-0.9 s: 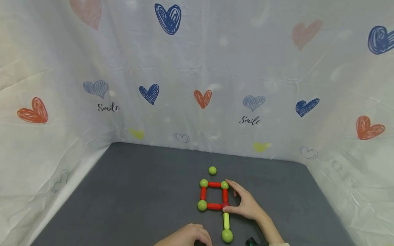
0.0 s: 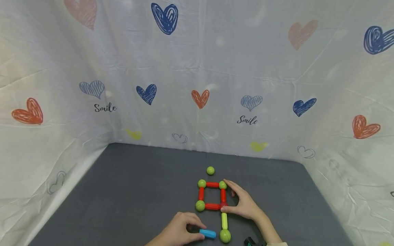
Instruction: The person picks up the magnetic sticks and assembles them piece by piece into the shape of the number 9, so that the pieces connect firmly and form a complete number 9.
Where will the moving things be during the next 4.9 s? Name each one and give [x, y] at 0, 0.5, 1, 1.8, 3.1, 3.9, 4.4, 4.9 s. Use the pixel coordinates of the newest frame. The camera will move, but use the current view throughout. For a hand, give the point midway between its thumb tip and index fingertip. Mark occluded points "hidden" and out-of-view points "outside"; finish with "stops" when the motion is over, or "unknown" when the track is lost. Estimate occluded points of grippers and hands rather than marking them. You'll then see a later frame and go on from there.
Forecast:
left hand: [206, 234] [207, 236] [208, 237] [209, 239] [202, 175] [209, 171] [209, 171] [206, 169]

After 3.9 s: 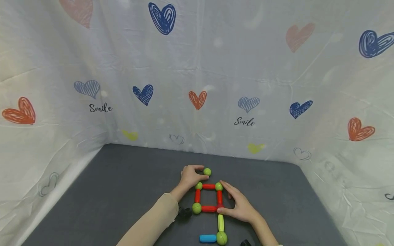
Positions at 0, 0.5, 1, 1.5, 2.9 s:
green magnetic ball: [207, 172] [207, 172] [203, 169] [198, 190] [194, 226]
left hand: [206, 172] [206, 172] [203, 171] [198, 191] [194, 228]
right hand: [218, 195] [217, 195] [217, 195] [217, 195] [214, 214]

